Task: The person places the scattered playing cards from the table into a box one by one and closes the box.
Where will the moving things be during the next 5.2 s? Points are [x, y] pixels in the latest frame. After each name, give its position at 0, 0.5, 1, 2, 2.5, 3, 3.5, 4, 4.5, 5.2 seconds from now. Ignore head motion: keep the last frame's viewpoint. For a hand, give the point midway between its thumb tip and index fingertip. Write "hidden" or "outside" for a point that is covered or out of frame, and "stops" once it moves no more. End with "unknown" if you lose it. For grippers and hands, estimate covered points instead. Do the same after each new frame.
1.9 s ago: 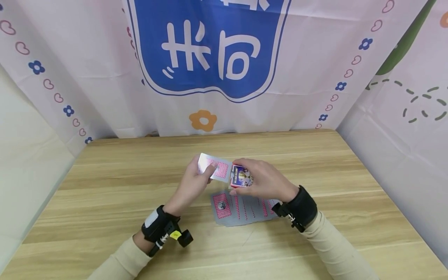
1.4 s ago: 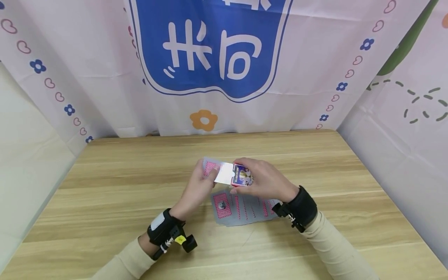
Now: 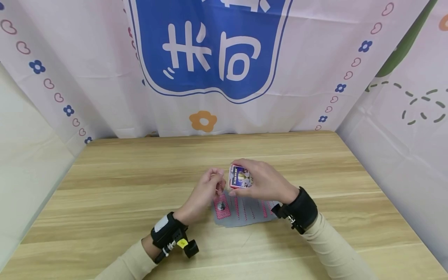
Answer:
pink-backed playing card: [222, 207] [221, 205] [221, 189] [218, 173] [226, 174] [230, 174] hidden hidden hidden hidden
pink-backed playing card: hidden hidden [225, 206] [225, 206] [225, 206] [225, 206] [225, 206] [224, 205] [225, 204] [215, 169]
left hand: [217, 175] [220, 204] [218, 184] [211, 166] [211, 166] [212, 171] [221, 176] [219, 198] [221, 199] [208, 162]

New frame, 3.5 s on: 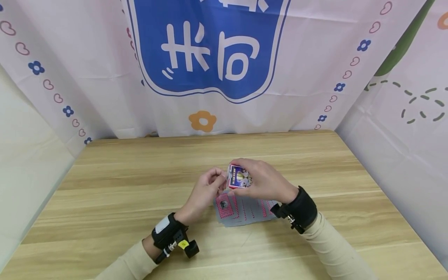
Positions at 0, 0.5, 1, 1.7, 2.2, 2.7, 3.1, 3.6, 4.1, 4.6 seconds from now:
pink-backed playing card: [225, 205] [224, 205] [225, 203] [214, 168] [216, 170] [222, 175] [229, 173] [230, 175] hidden hidden
left hand: [221, 176] [219, 197] [221, 199] [207, 162] [209, 164] [217, 170] [209, 166] [221, 177] [221, 177] [222, 203]

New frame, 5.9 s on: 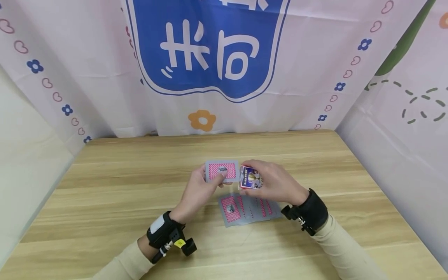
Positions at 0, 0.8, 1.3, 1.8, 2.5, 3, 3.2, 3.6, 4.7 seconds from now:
purple playing card box: [252, 178] [247, 183] [250, 180] [246, 185] [261, 177] [275, 167] stops
pink-backed playing card: [223, 172] [228, 181] [236, 178] hidden hidden hidden hidden hidden hidden
pink-backed playing card: [230, 209] [230, 209] [230, 209] [230, 209] [230, 209] [231, 209] [235, 195] [248, 155] [258, 162]
left hand: [219, 172] [226, 181] [218, 174] [229, 183] [232, 192] [226, 203] [229, 189] [240, 150] [242, 153]
right hand: [236, 179] [232, 184] [234, 181] [229, 186] [244, 179] [258, 167] stops

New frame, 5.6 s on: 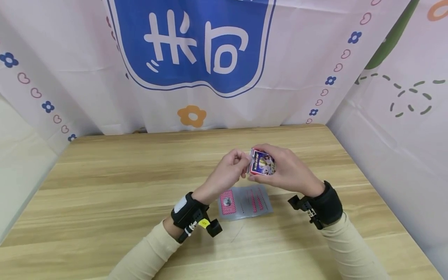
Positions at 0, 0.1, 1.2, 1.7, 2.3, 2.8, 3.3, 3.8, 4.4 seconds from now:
pink-backed playing card: [227, 202] [227, 202] [233, 160] [238, 152] [244, 162] [252, 160] hidden hidden hidden
left hand: [241, 160] [239, 160] [227, 161] [230, 146] [241, 161] [237, 158] [242, 165] [238, 160] [223, 196]

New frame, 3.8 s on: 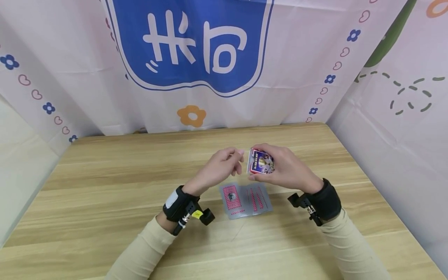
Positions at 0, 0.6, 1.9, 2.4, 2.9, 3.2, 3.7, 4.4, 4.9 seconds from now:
pink-backed playing card: [232, 197] [232, 197] [235, 152] [235, 152] [240, 160] [247, 159] [249, 161] hidden hidden
left hand: [237, 160] [223, 195] [229, 148] [230, 149] [238, 159] [234, 153] [237, 159] [237, 162] [227, 199]

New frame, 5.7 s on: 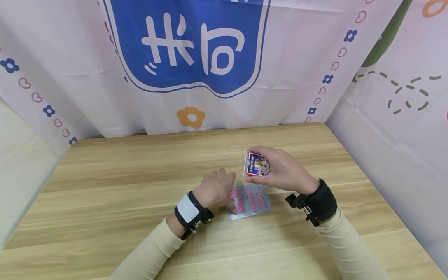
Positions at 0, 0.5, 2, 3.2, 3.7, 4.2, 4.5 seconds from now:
pink-backed playing card: [235, 201] [235, 203] [237, 163] [247, 162] hidden hidden hidden
pink-backed playing card: hidden hidden [235, 202] [235, 202] [236, 202] [237, 199] [232, 162]
left hand: [229, 198] [230, 198] [234, 156] [237, 162] [226, 199] [227, 201] [230, 167]

